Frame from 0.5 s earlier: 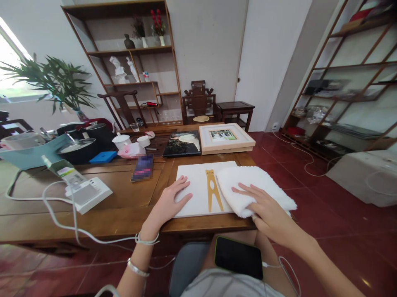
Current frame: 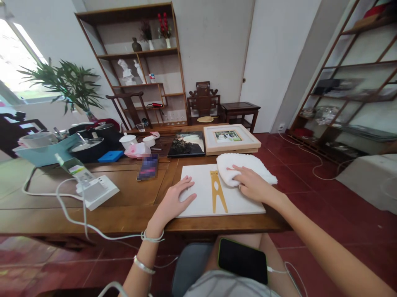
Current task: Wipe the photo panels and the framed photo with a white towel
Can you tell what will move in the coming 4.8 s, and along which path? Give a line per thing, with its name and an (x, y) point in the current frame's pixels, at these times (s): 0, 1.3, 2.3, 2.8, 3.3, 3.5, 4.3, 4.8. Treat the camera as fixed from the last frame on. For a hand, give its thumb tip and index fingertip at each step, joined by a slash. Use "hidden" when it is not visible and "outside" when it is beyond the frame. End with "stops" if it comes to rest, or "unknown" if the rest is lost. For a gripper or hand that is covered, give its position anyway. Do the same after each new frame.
white towel: (243, 170) (257, 194) (233, 201) (229, 168) (232, 194) (231, 180) (230, 187) (215, 183)
left hand: (196, 195)/(196, 184) (190, 190)/(195, 180) (188, 190)/(195, 180) (188, 190)/(194, 180) (190, 187)/(194, 179) stops
right hand: (245, 186)/(233, 186) (264, 221)/(248, 223) (240, 230)/(224, 235) (228, 182)/(216, 181) (241, 220)/(225, 224) (236, 200)/(222, 200) (233, 207)/(217, 206) (208, 204)/(201, 203)

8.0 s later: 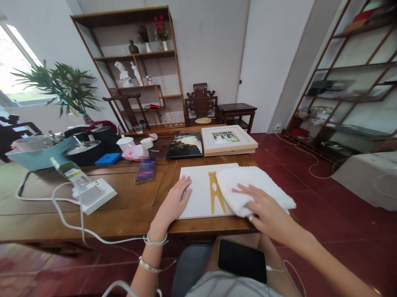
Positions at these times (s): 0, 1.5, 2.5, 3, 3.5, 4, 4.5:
white towel: (252, 190) (240, 170) (236, 164) (258, 197) (235, 164) (265, 204) (237, 169)
right hand: (255, 216)/(242, 216) (233, 186)/(227, 185) (228, 174)/(224, 176) (251, 220)/(247, 225) (228, 173)/(221, 176) (257, 225)/(251, 233) (220, 170)/(219, 175)

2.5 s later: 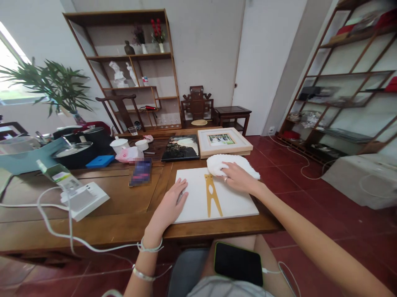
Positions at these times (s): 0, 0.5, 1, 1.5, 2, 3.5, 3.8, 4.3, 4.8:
white towel: (231, 167) (254, 199) (231, 166) (260, 206) (233, 172) (223, 200) (218, 179) (208, 204) (199, 169)
left hand: (188, 193)/(189, 184) (188, 193)/(189, 183) (188, 193)/(190, 184) (188, 193)/(190, 184) (188, 193)/(190, 184) (187, 193)/(190, 184) (186, 191)/(190, 183) (176, 184)/(180, 174) (185, 191)/(189, 187)
right hand: (224, 176)/(220, 178) (247, 223)/(243, 228) (223, 176)/(217, 179) (253, 228)/(247, 236) (216, 172)/(215, 177) (213, 225)/(206, 226) (208, 194)/(201, 191) (197, 237)/(190, 234) (187, 179)/(186, 180)

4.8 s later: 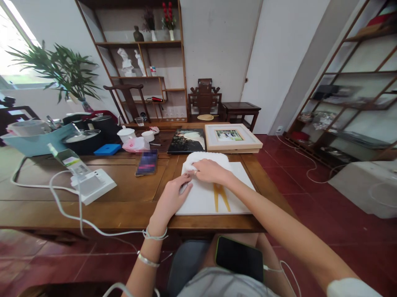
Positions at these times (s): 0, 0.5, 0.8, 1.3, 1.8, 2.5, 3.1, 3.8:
white towel: (207, 163) (230, 163) (247, 172) (256, 186) (252, 181) (246, 169) (264, 203) (256, 190)
right hand: (194, 172)/(193, 174) (217, 166)/(219, 170) (243, 187)/(237, 188) (251, 203)/(241, 203) (248, 200)/(239, 201) (236, 179)/(232, 182) (263, 227)/(255, 228) (251, 210)/(241, 212)

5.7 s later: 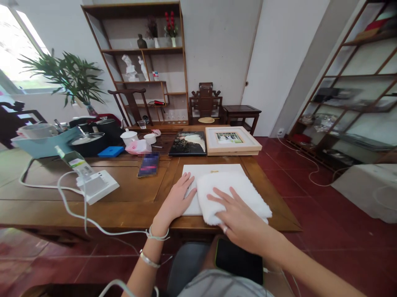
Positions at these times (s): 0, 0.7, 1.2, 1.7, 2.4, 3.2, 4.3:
white towel: (231, 196) (214, 177) (221, 188) (202, 165) (246, 173) (245, 170) (241, 168)
left hand: (195, 189)/(195, 178) (187, 180)/(188, 170) (191, 183)/(194, 174) (193, 185)/(197, 177) stops
right hand: (223, 222)/(213, 223) (200, 193)/(195, 189) (215, 209)/(209, 208) (191, 171)/(190, 173) (243, 186)/(237, 188) (240, 179)/(236, 183) (235, 178)/(230, 182)

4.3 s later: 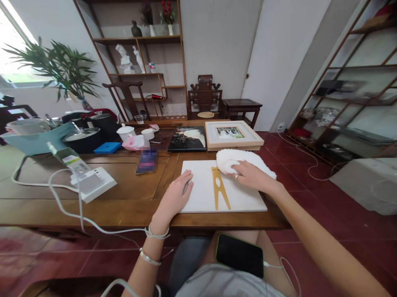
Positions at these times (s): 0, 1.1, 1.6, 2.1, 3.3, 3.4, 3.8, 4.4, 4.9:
white towel: (243, 164) (246, 173) (252, 184) (232, 182) (229, 195) (228, 187) (217, 171) (218, 172) (205, 162)
left hand: (193, 183)/(195, 175) (193, 183)/(195, 175) (193, 183)/(195, 176) (193, 183)/(196, 175) (193, 183)/(196, 175) (193, 183)/(196, 175) (188, 178)/(192, 168) (191, 180)/(195, 172) (194, 184)/(197, 176)
right hand: (237, 174)/(232, 178) (240, 186)/(232, 188) (240, 192)/(234, 194) (221, 201)/(211, 200) (220, 219)/(211, 220) (217, 204)/(210, 203) (201, 185)/(197, 182) (212, 187)/(206, 186) (193, 166)/(196, 168)

